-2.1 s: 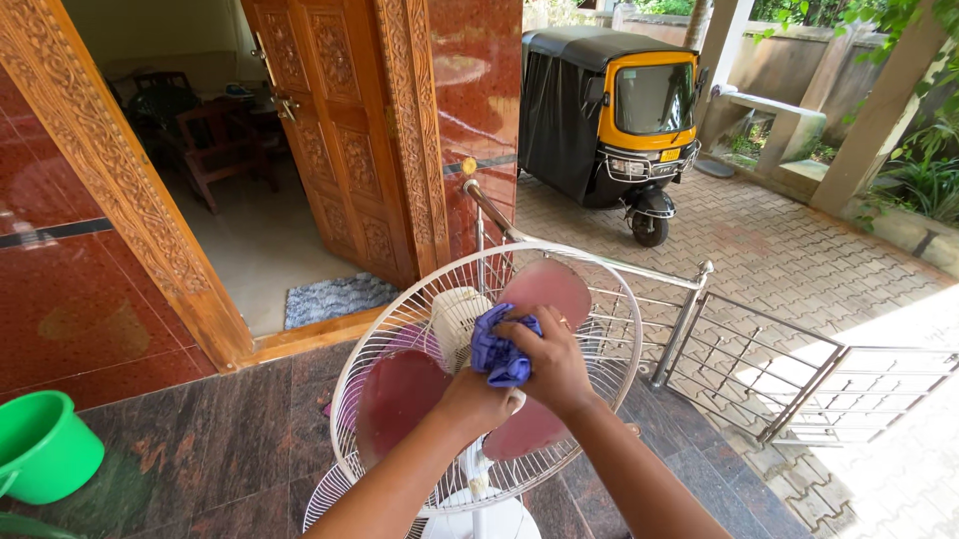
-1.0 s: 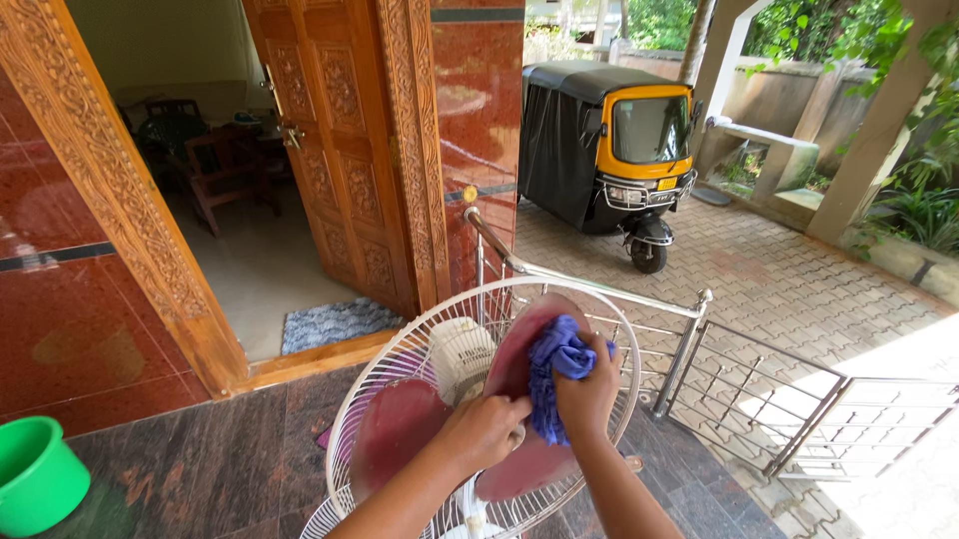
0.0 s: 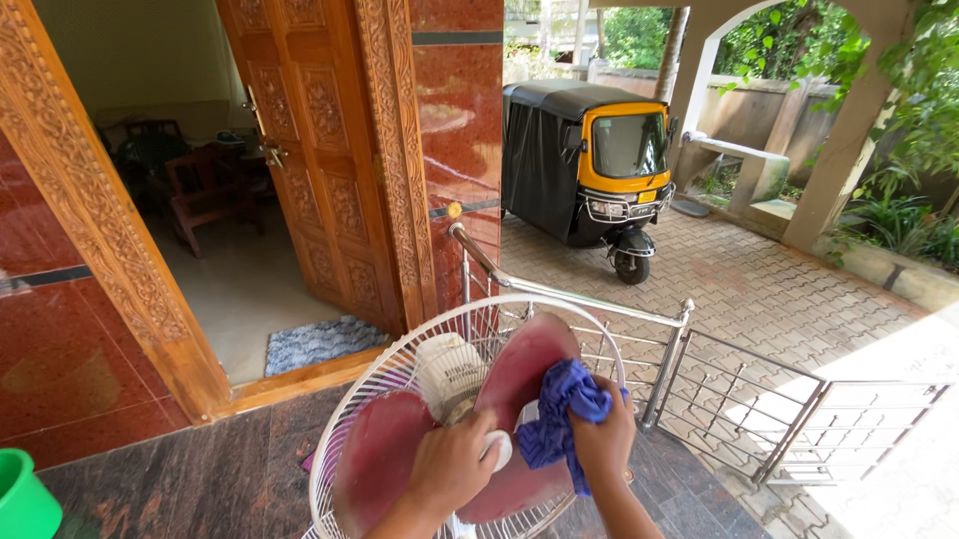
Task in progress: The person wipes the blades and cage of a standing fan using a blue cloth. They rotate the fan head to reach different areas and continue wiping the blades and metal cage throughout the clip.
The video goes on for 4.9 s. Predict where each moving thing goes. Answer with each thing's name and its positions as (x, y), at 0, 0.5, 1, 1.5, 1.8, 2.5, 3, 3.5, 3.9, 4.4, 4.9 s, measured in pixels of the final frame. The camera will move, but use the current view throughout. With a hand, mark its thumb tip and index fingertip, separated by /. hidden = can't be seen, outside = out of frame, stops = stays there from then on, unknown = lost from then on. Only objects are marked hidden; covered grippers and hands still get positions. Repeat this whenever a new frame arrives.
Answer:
blue cloth: (560, 415) (513, 453) (559, 431) (540, 383) (562, 375) (569, 408) (577, 423) (580, 410) (575, 440) (566, 414) (517, 421)
white standing fan with maroon blades: (472, 425) (477, 440) (479, 446) (475, 435) stops
left hand: (504, 436)/(487, 423) (482, 407)/(476, 413) (495, 496)/(471, 451) (505, 468)/(482, 431) (504, 472)/(472, 403) (500, 479)/(477, 428) (500, 479)/(478, 432) (502, 482)/(480, 429) (501, 481)/(478, 434) (499, 481)/(476, 439) (501, 461)/(487, 426)
right hand: (575, 401)/(594, 375) (516, 479)/(526, 425) (549, 442)/(586, 407) (539, 403)/(547, 369) (566, 367)/(581, 343) (580, 393)/(600, 363) (577, 414)/(612, 364) (577, 415)/(612, 356) (574, 433)/(629, 395) (557, 418)/(574, 377) (529, 435)/(535, 398)

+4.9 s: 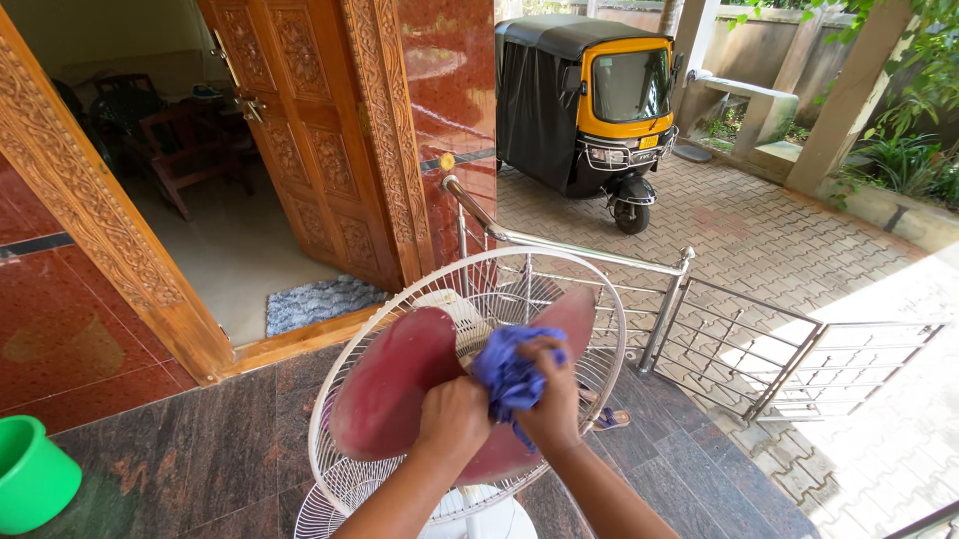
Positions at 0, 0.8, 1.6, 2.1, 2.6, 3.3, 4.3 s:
blue cloth: (511, 371) (517, 367) (515, 366) (506, 370) (495, 375) (535, 370) (550, 332)
left hand: (497, 410)/(481, 377) (501, 415)/(478, 367) (498, 406)/(479, 355) (502, 410)/(476, 362) (500, 410)/(474, 384) (494, 414)/(472, 361) (496, 418)/(474, 366)
right hand: (524, 385)/(529, 348) (526, 379)/(535, 343) (526, 374)/(534, 334) (507, 387)/(514, 349) (502, 399)/(510, 358) (540, 371)/(552, 342) (555, 331)/(573, 300)

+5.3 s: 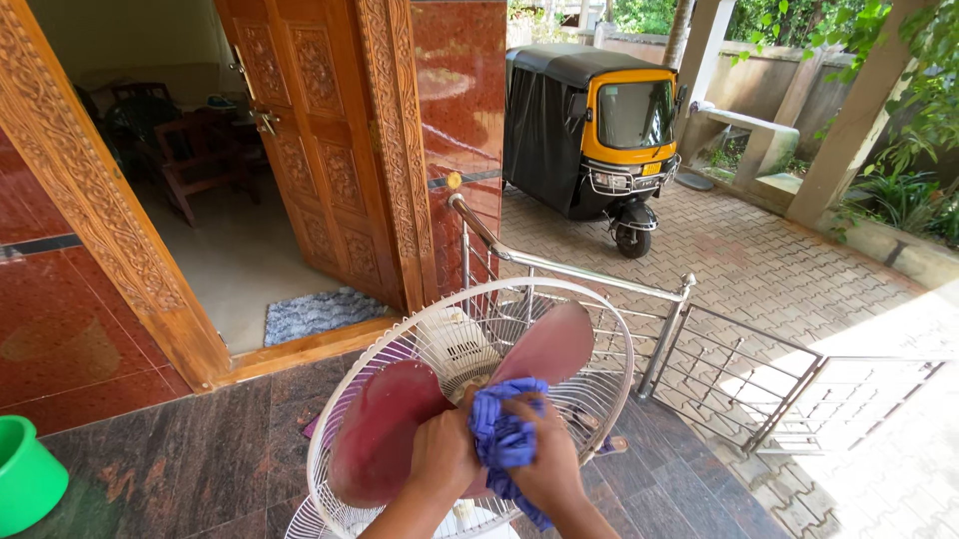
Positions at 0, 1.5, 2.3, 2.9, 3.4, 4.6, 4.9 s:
blue cloth: (505, 431) (532, 400) (531, 363) (543, 334) (568, 377) (400, 401) (388, 432)
left hand: (489, 432)/(476, 386) (506, 442)/(492, 419) (480, 407)/(466, 397) (461, 415)/(465, 422) (447, 419)/(429, 413) (467, 331)/(454, 303) (453, 323)/(460, 324)
right hand: (516, 443)/(517, 404) (533, 429)/(534, 393) (547, 376)/(559, 340) (551, 335)/(569, 301) (585, 379)/(610, 348) (405, 413)/(415, 368) (390, 452)/(397, 403)

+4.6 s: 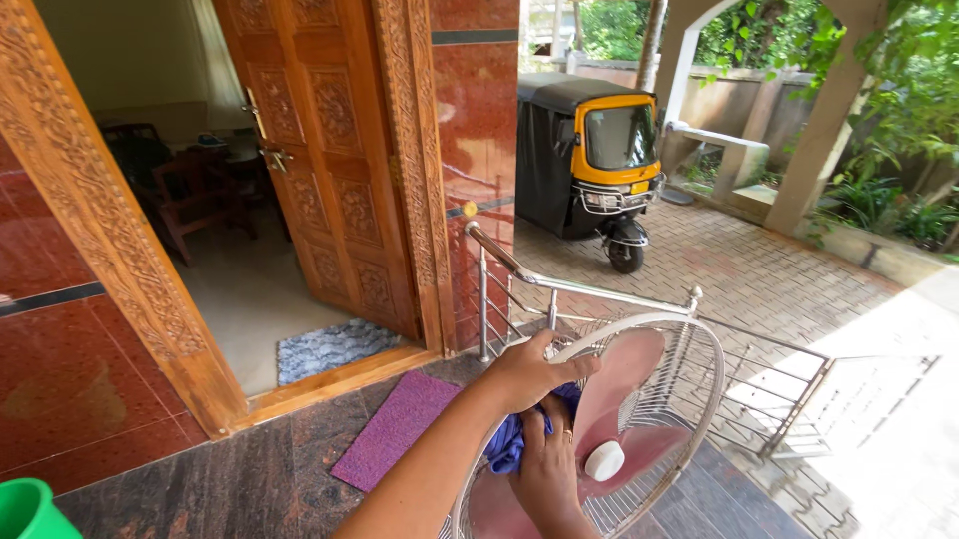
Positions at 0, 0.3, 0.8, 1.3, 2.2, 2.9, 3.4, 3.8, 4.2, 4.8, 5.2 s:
blue cloth: (509, 439) (492, 471) (589, 450) (533, 433) (523, 443) (591, 483) (517, 460) (554, 410) (535, 415) (516, 424) (493, 477)
white standing fan with maroon blades: (590, 442) (587, 448) (559, 455) (596, 442) (597, 447) (584, 420) (597, 436) (579, 463) (634, 413) (594, 432) (577, 439)
left hand: (593, 369)/(554, 341) (583, 362)/(562, 361) (553, 389)/(540, 340) (546, 381)/(544, 355) (578, 355)/(543, 341) (566, 352)/(542, 353) (571, 376)/(539, 354) (571, 349)/(537, 360) (560, 334)/(539, 344) (541, 322)/(532, 337) (533, 330)/(520, 348)
right hand: (511, 450)/(524, 406) (494, 491)/(499, 442) (615, 466)/(636, 434) (540, 437)/(561, 391) (532, 465)/(520, 423) (608, 459)/(623, 422) (532, 478)/(510, 451) (565, 418)/(558, 378) (560, 411)/(540, 365) (550, 418)/(528, 385) (518, 512)/(500, 474)

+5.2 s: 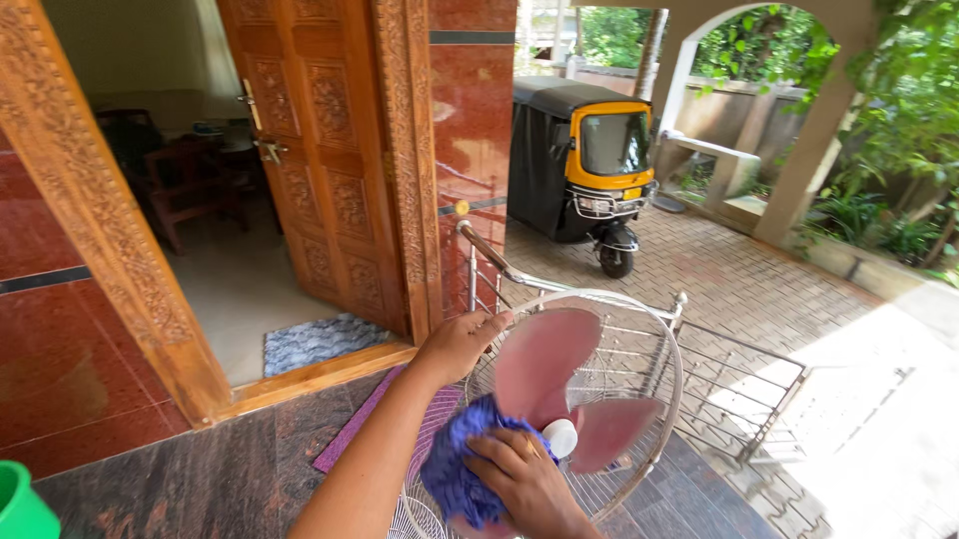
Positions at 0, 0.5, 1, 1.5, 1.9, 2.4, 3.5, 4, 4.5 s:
blue cloth: (469, 457) (652, 490) (659, 485) (516, 487) (581, 463) (527, 417) (529, 415) (536, 436) (528, 435)
white standing fan with maroon blades: (548, 419) (539, 419) (536, 402) (538, 382) (526, 362) (521, 320) (525, 318) (539, 331) (539, 330)
left hand: (507, 316)/(497, 335) (484, 323)/(466, 344) (478, 293)/(451, 321) (473, 275)/(451, 308) (462, 258)/(440, 292) (460, 226)/(437, 256) (422, 276)/(419, 292) (432, 282)/(427, 299) (430, 283)/(422, 304)
right hand: (492, 488)/(476, 454) (690, 489)/(688, 470) (686, 475)/(686, 452) (529, 525)/(508, 482) (602, 493)/(594, 449) (493, 467)/(505, 408) (540, 436)/(533, 408) (540, 449)/(532, 433) (503, 443)/(501, 435)

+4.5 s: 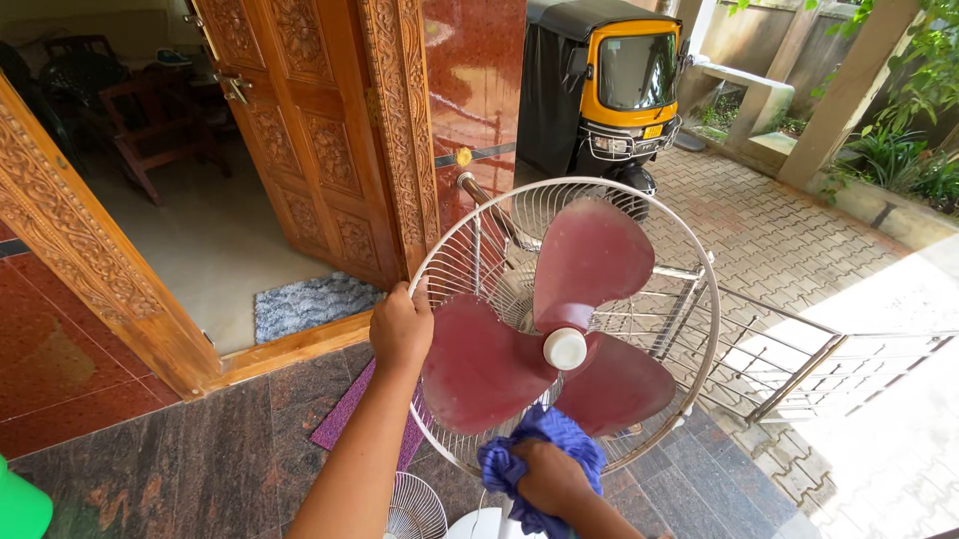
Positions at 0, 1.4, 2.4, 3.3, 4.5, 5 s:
blue cloth: (539, 457) (519, 457) (518, 462) (521, 459) (518, 468) (622, 415)
right hand: (509, 466)/(508, 454) (506, 478)/(490, 448) (502, 482)/(486, 448) (532, 466)/(519, 415) (498, 495)/(489, 439) (644, 416)/(670, 376)

